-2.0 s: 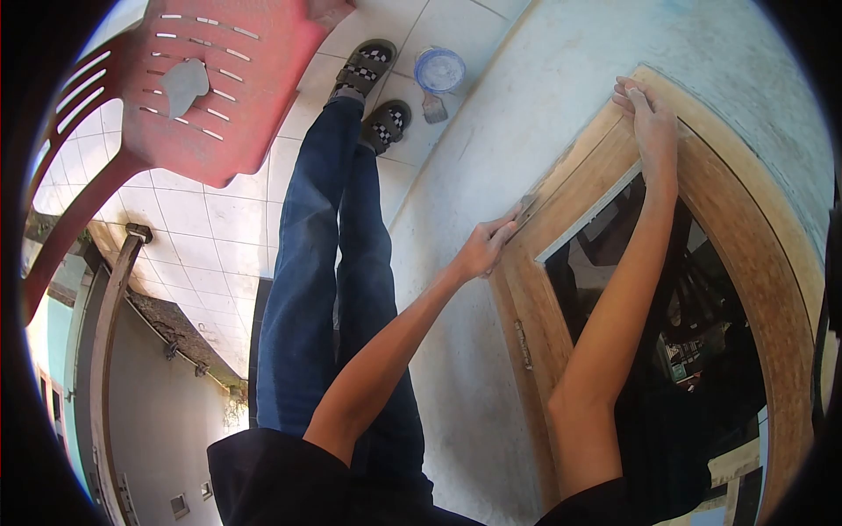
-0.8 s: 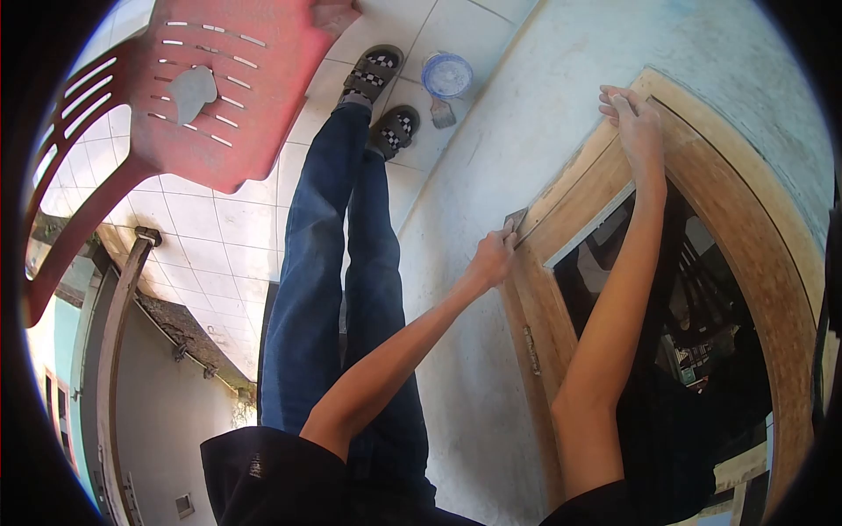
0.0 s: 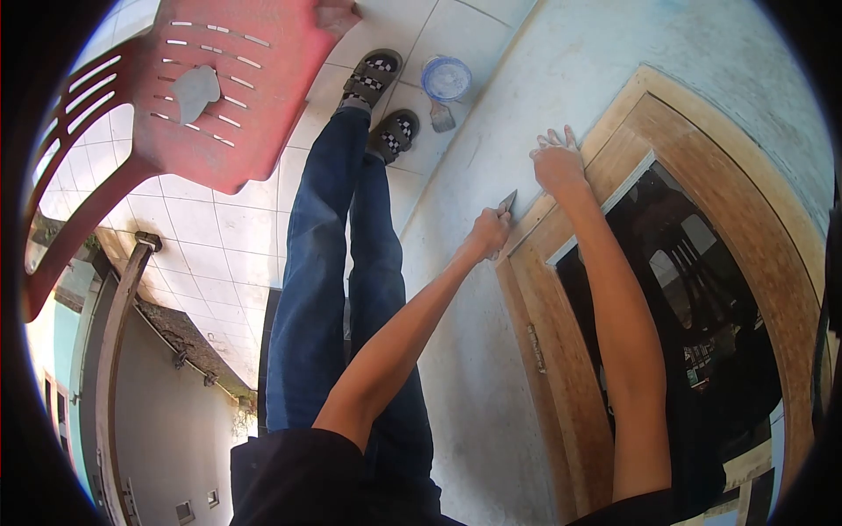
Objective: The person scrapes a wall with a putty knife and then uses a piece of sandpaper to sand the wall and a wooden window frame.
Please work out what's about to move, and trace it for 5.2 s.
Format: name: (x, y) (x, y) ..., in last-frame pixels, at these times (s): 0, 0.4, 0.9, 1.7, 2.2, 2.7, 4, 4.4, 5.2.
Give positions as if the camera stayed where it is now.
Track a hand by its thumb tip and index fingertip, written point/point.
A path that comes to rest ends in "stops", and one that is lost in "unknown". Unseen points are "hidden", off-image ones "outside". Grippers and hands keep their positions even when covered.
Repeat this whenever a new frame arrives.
putty knife with wooden handle: (505, 206) (510, 220) (510, 227) (503, 243) (495, 243) (496, 258) (495, 254) (503, 248) (518, 236)
left hand: (508, 218)/(504, 211) (511, 233)/(507, 231) (511, 240)/(507, 234) (503, 248)/(502, 244) (495, 253)/(496, 253) (493, 265)/(491, 254) (493, 259)/(492, 248) (517, 251)/(520, 260) (493, 256)/(499, 243)
right hand: (542, 161)/(538, 155) (543, 149)/(538, 148) (539, 155)/(535, 151) (532, 160)/(530, 158) (528, 171)/(526, 170) (525, 187)/(524, 186) (513, 201)/(508, 200) (495, 233)/(505, 226) (480, 264)/(490, 256)

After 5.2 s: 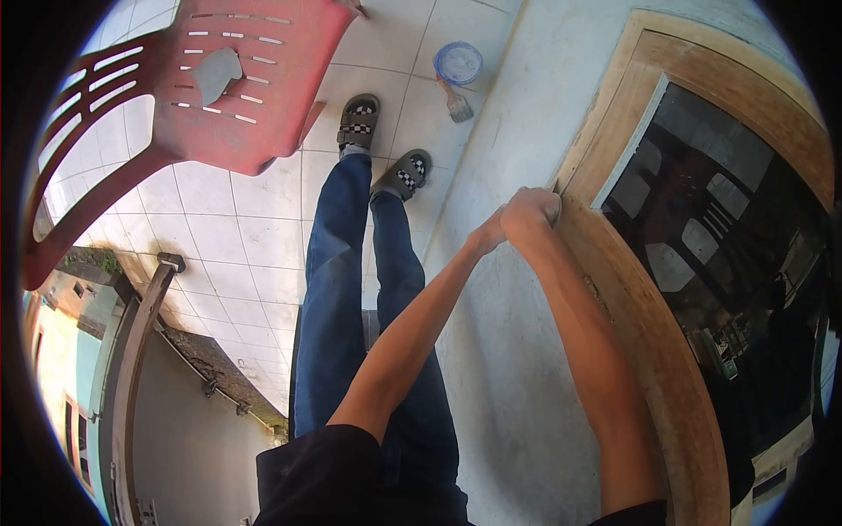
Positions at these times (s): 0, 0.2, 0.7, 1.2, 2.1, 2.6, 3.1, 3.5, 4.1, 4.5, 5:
putty knife with wooden handle: (556, 189) (557, 178) (559, 152) (559, 142) (567, 147) (571, 129) (569, 122) (576, 116) (565, 139) (560, 133) (563, 108)
left hand: (534, 218)/(537, 208) (532, 235)/(528, 209) (531, 235)/(528, 211) (531, 233)/(531, 220) (536, 226)/(534, 217) (544, 217)/(543, 200) (555, 212)/(546, 200) (546, 212)/(540, 201) (545, 201)/(539, 193) (545, 202)/(537, 190) (545, 191)/(536, 184)
right hand: (522, 224)/(531, 217) (548, 204)/(546, 195) (551, 196)/(552, 184) (544, 184)/(548, 170) (543, 187)/(548, 170) (546, 174)/(552, 163) (546, 168)/(554, 154) (555, 155)/(565, 135) (540, 178)/(547, 165) (535, 170)/(540, 160) (540, 144)/(547, 134)

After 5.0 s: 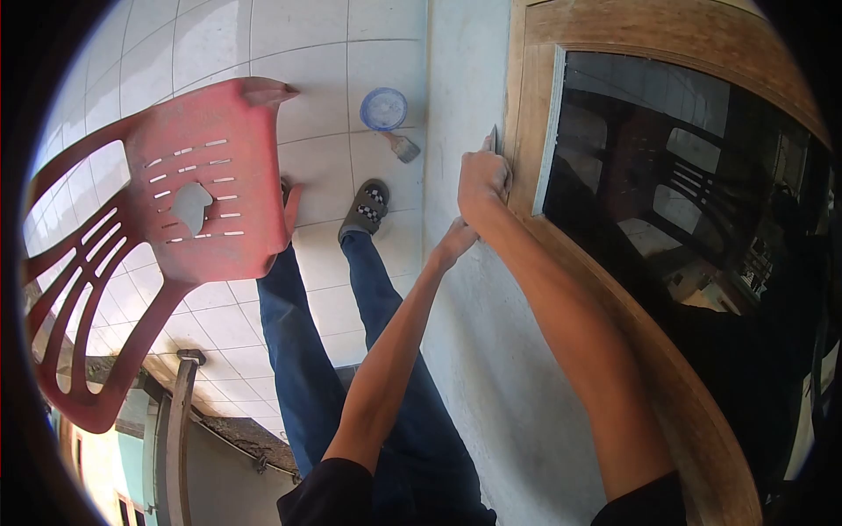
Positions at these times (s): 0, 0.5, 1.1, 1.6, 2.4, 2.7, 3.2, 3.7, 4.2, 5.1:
putty knife with wooden handle: (491, 143) (460, 131) (465, 123) (481, 159) (480, 152) (488, 166) (476, 146) (472, 141) (475, 167) (466, 162)
left hand: (495, 227)/(489, 218) (463, 200)/(464, 190) (469, 202)/(470, 198) (472, 200)/(459, 178) (468, 201)/(459, 175) (462, 197)/(458, 172) (456, 201)/(457, 171) stops
right hand: (479, 186)/(483, 173) (453, 169)/(455, 159) (448, 152)/(464, 126) (463, 186)/(481, 148) (468, 179)/(482, 139) (464, 189)/(488, 148) (471, 176)/(494, 125) (469, 176)/(489, 125) (466, 200)/(491, 150) (464, 191)/(483, 147)

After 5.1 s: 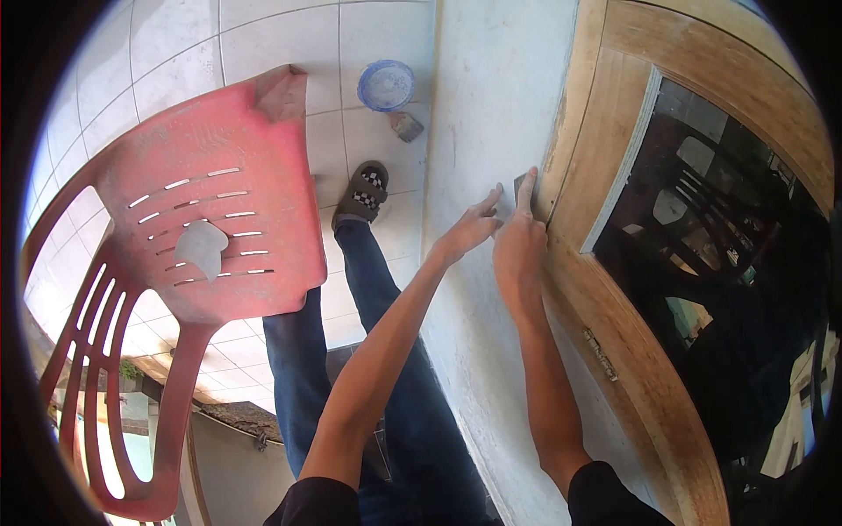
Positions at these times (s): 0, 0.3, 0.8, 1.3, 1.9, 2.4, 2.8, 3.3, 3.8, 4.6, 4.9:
putty knife with wooden handle: (521, 193) (513, 196) (519, 211) (527, 236) (504, 244) (508, 237) (507, 248) (508, 227) (505, 229) (508, 226) (500, 238)
right hand: (518, 224)/(539, 180) (509, 231)/(531, 188) (506, 241)/(531, 195) (513, 253)/(545, 226) (501, 245)/(490, 251) (504, 246)/(493, 256) (501, 253)/(492, 258) (500, 239)/(489, 231) (501, 238)/(483, 244) (507, 237)/(489, 243) (506, 243)/(482, 258)

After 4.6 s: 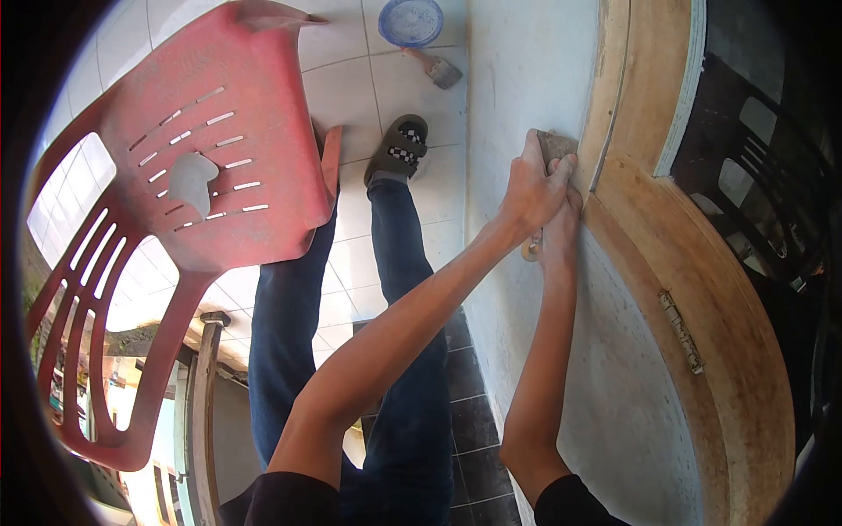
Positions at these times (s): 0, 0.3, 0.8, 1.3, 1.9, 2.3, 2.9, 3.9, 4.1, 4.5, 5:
putty knife with wooden handle: (555, 153) (546, 169) (557, 174) (549, 206) (550, 219) (554, 207) (560, 185) (557, 145) (563, 155) (560, 129) (546, 128)
left hand: (570, 159)/(549, 149) (561, 165)/(546, 163) (564, 169)/(536, 152) (558, 181)/(538, 157) (525, 156)/(536, 146) (523, 157)/(534, 147) (524, 144)/(537, 140) (534, 135)/(545, 130) (534, 137)/(546, 127) (530, 136)/(543, 127) (516, 122)/(538, 123)
right hand: (554, 166)/(532, 175) (553, 174)/(523, 195) (553, 186)/(542, 190) (545, 201)/(530, 220) (541, 215)/(524, 230) (544, 206)/(527, 224) (547, 179)/(531, 195) (545, 148)/(528, 168) (554, 161)/(538, 181) (554, 139)/(532, 158) (547, 127)/(522, 140)

